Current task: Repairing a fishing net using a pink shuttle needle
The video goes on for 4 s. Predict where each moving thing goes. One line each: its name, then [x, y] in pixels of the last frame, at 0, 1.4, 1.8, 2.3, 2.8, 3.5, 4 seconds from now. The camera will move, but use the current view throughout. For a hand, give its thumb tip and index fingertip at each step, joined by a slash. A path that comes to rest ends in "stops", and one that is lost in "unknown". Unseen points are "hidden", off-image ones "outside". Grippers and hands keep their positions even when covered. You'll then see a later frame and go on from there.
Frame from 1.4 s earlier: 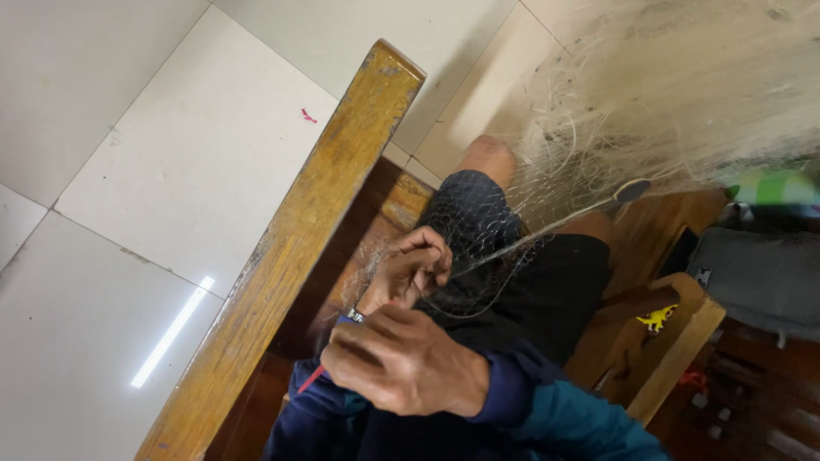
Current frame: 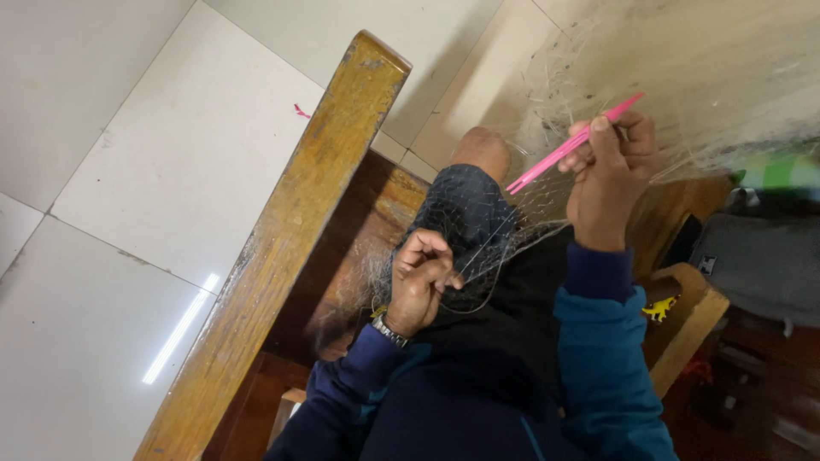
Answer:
pink shuttle needle: [575, 142] [536, 224] [501, 214] [443, 226] [364, 230] [356, 249] [426, 253]
translucent fishing net: [493, 243] [481, 246] [478, 253] [523, 220] [516, 237] [520, 238] [526, 229]
left hand: [451, 262]/[444, 249] [439, 256]/[434, 245] [439, 256]/[434, 248] [447, 263]/[443, 252] [458, 268]/[458, 256] [468, 266]/[470, 262] [462, 264]/[463, 263]
right hand: [599, 118]/[606, 121] [500, 234]/[506, 235] [474, 228]/[491, 236] [422, 237]/[417, 239] [346, 235]/[330, 233] [330, 253]/[318, 253] [410, 255]/[396, 257]

